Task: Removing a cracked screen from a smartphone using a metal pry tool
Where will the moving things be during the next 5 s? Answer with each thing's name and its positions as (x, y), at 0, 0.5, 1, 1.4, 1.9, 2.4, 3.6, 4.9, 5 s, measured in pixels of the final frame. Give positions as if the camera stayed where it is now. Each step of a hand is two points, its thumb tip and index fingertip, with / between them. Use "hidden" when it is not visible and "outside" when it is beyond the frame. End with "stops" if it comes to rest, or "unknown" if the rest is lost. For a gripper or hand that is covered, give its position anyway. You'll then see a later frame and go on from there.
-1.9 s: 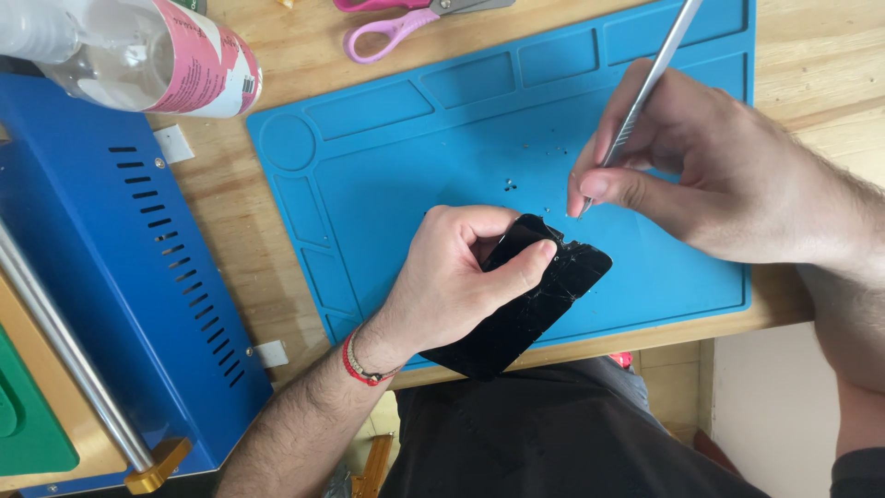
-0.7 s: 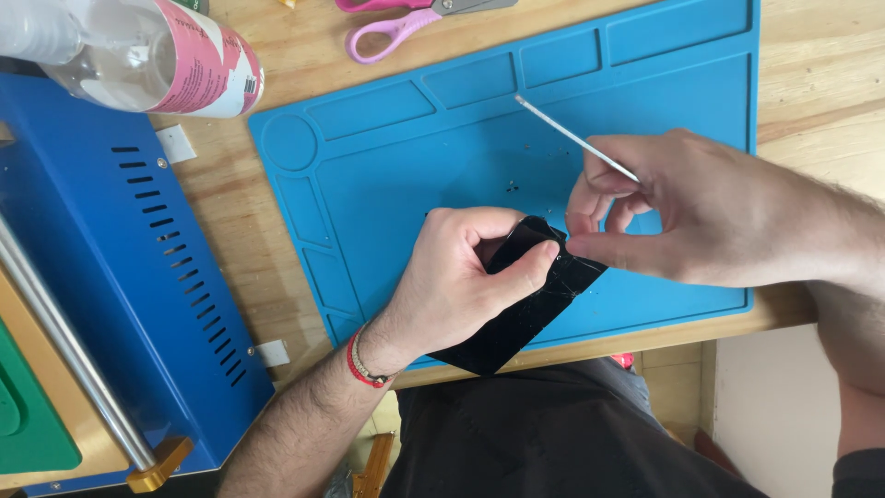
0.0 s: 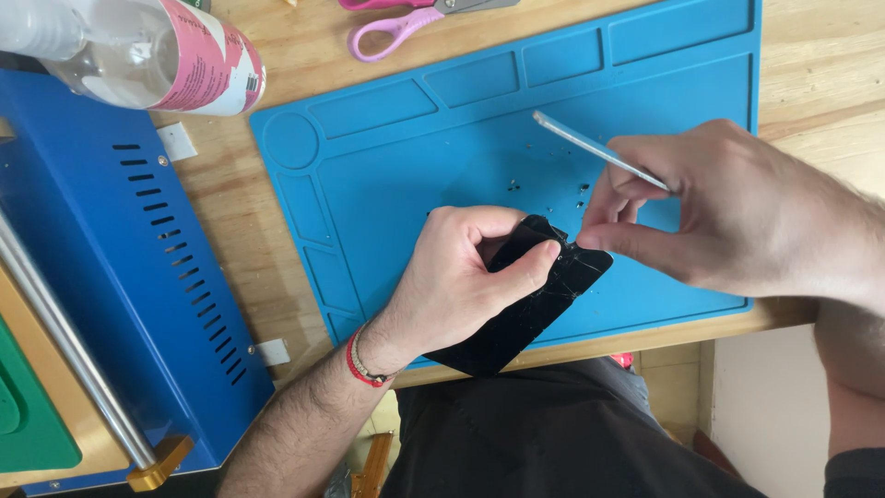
silver metal scalpel pry tool: (618, 160) (639, 130) (616, 156) (604, 179) (567, 166) (642, 91) (602, 138) (634, 129) (646, 103)
left hand: (559, 248)/(529, 282) (556, 241)/(517, 280) (557, 242)/(515, 280) (559, 249)/(523, 280) (549, 229)/(487, 270) (543, 218)/(479, 258) (547, 223)/(487, 261) (551, 228)/(482, 259) (551, 229)/(487, 263)
right hand: (592, 246)/(600, 237) (601, 198)/(657, 188) (584, 243)/(597, 236) (587, 217)/(598, 224) (559, 263)/(570, 230) (593, 158)/(683, 147) (571, 192)/(627, 186) (612, 172)/(617, 186) (591, 180)/(626, 186)

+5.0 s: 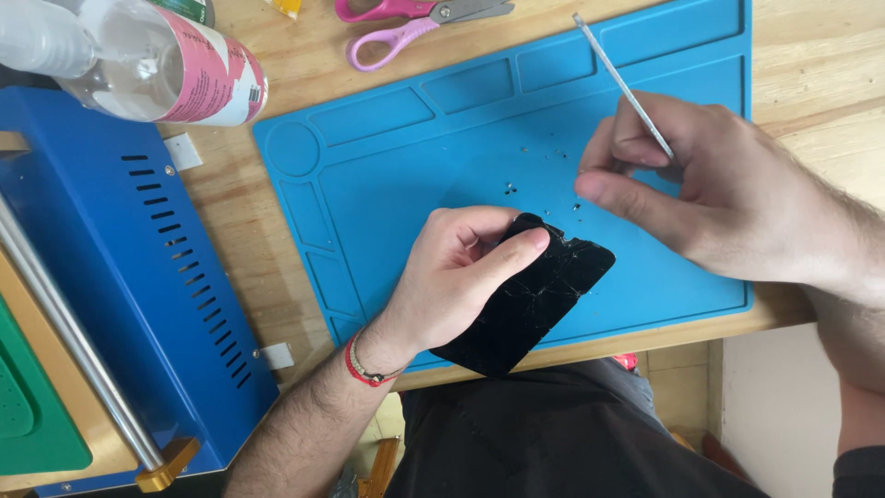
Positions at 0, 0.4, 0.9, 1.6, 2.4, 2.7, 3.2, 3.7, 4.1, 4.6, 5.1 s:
cracked black smartphone screen: (523, 297) (527, 320) (529, 328) (530, 325) (530, 327) (530, 330) (534, 317) (523, 300) stops
silver metal scalpel pry tool: (637, 108) (714, 119) (719, 156) (696, 150) (694, 145) (688, 147) (662, 135) (672, 120) (672, 123) (677, 121) (665, 117)
left hand: (546, 233)/(483, 266) (531, 259)/(549, 272) (538, 281)/(555, 292) (535, 279)/(557, 285) (535, 281)/(554, 288) (538, 285)/(555, 296) (544, 272)/(553, 285) (550, 243)/(512, 285) (548, 239)/(492, 278) stops
right hand: (585, 184)/(620, 189) (708, 114)/(683, 186) (626, 242)/(627, 222) (599, 258)/(603, 231) (597, 258)/(598, 229) (601, 270)/(603, 230) (598, 227)/(597, 210) (588, 218)/(578, 210) (590, 218)/(586, 202) stops

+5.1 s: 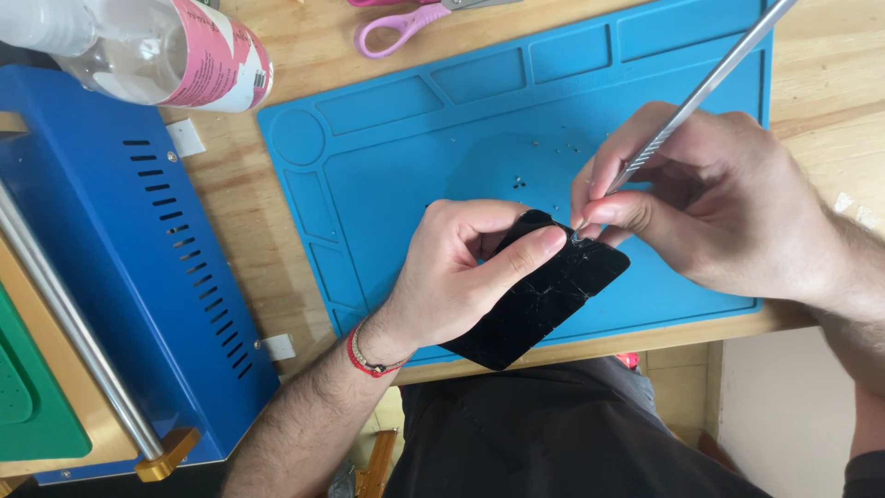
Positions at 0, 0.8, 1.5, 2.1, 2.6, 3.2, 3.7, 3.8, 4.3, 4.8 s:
cracked black smartphone screen: (532, 292) (533, 290) (529, 294) (528, 293) (528, 292) (536, 297) (516, 304) (517, 300) (515, 301) (515, 286)
silver metal scalpel pry tool: (686, 109) (685, 112) (683, 109) (677, 111) (677, 110) (743, 52) (616, 187) (607, 287) (832, 4) (714, 48)
left hand: (560, 234)/(504, 275) (559, 229)/(486, 267) (560, 231)/(492, 271) (560, 234)/(487, 269) (558, 233)/(500, 274) (558, 237)/(490, 280) (556, 225)/(485, 272) (549, 215)/(482, 266) (527, 213)/(451, 269) (503, 197)/(480, 254)
right hand: (598, 212)/(596, 193) (597, 211)/(597, 195) (601, 212)/(599, 196) (602, 212)/(599, 211) (602, 213)/(608, 215) (639, 142)/(683, 112) (581, 244)/(613, 213) (574, 232)/(638, 233) (638, 109)/(779, 130) (607, 214)/(700, 164)

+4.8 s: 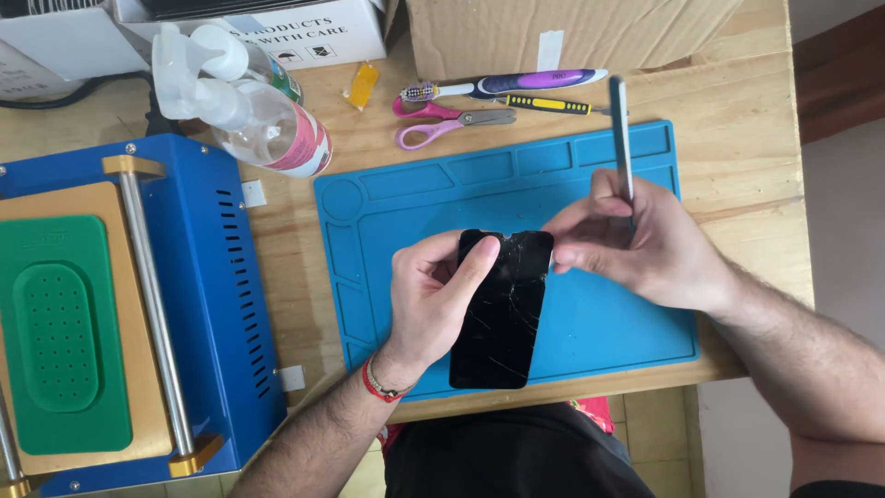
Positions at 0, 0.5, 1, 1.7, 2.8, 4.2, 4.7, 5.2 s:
cracked black smartphone screen: (501, 308) (520, 306) (511, 293) (516, 297) (515, 296) (504, 290) (489, 270) (478, 235)
silver metal scalpel pry tool: (624, 156) (686, 144) (641, 193) (647, 229) (646, 218) (623, 192) (612, 156) (594, 152)
left hand: (493, 240)/(475, 284) (538, 276)/(478, 307) (513, 266)/(481, 307) (522, 276)/(522, 284) (527, 276)/(518, 292) (521, 259)/(500, 292) (485, 234)/(462, 267) (411, 237)/(442, 188)
right hand: (566, 258)/(624, 226) (671, 185)/(657, 226) (590, 224)/(560, 228) (569, 273)/(568, 260) (573, 265)/(570, 254) (554, 243)/(557, 240) (593, 213)/(601, 226) (560, 261)/(611, 226)

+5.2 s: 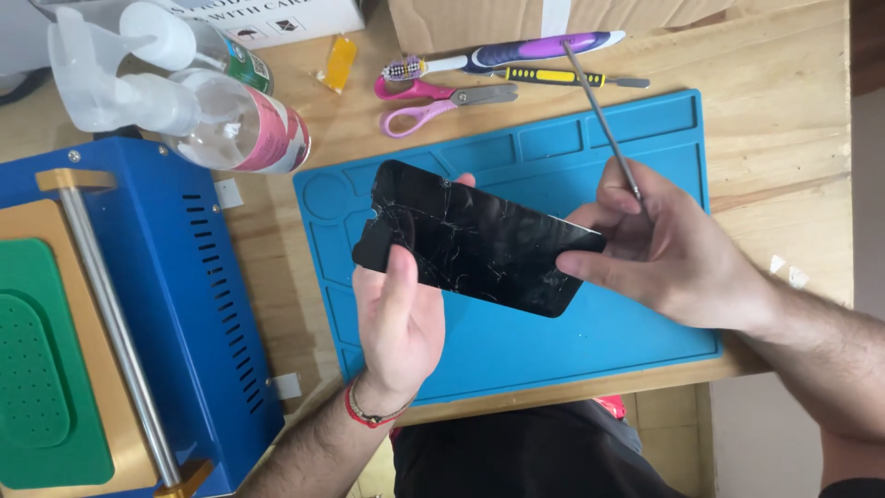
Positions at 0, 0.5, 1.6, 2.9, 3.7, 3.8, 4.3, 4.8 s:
cracked black smartphone screen: (477, 241) (453, 261) (498, 269) (489, 230) (561, 295) (549, 313) (476, 215) (616, 328)
silver metal scalpel pry tool: (611, 138) (577, 182) (677, 123) (752, 109) (733, 220) (694, 234) (632, 179) outside
left hand: (400, 250)/(434, 190) (496, 255)/(508, 242) (534, 269)/(526, 249) (522, 275)/(516, 208) (553, 310)/(557, 277) (556, 317)/(546, 276) (478, 190)/(352, 66) (580, 315)/(608, 290)
right hand: (571, 263)/(630, 225) (542, 288)/(602, 257) (703, 175)/(683, 224) (648, 103)/(633, 102) (634, 279)/(600, 283) (609, 297)/(582, 290) (566, 236)/(544, 234) (791, 97)/(769, 105)

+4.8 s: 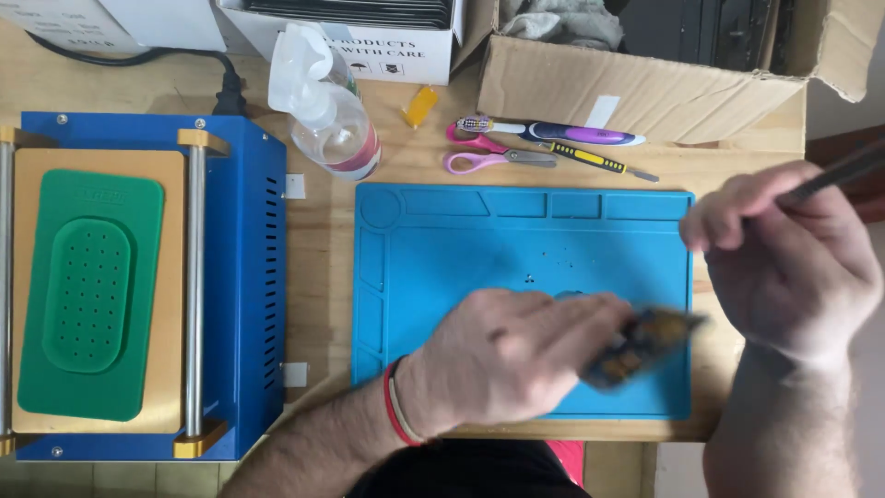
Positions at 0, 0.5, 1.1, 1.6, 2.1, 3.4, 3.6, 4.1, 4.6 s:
cracked black smartphone screen: (629, 346) (575, 350) (453, 190) (489, 219) (533, 273) (514, 252) (517, 246) (518, 264) (526, 251)
silver metal scalpel pry tool: (823, 180) (666, 448) (622, 242) (785, 173) (667, 214) (627, 279) (677, 222) (586, 268) (656, 258)
left hand: (603, 332)/(626, 317) (623, 400)/(609, 386) (458, 205)/(453, 233) (486, 196)/(489, 170) (550, 243)/(544, 256) (563, 254)/(558, 261) (555, 244)/(549, 241) (567, 260)/(563, 257) (566, 250)/(567, 256)
right hand: (759, 212)/(746, 213) (588, 444)/(578, 397) (595, 265)/(584, 255) (756, 182)/(664, 205) (617, 233)/(594, 249) (577, 254)/(584, 262) (610, 236)/(613, 242) (572, 283)/(554, 270) (576, 266)/(588, 251)

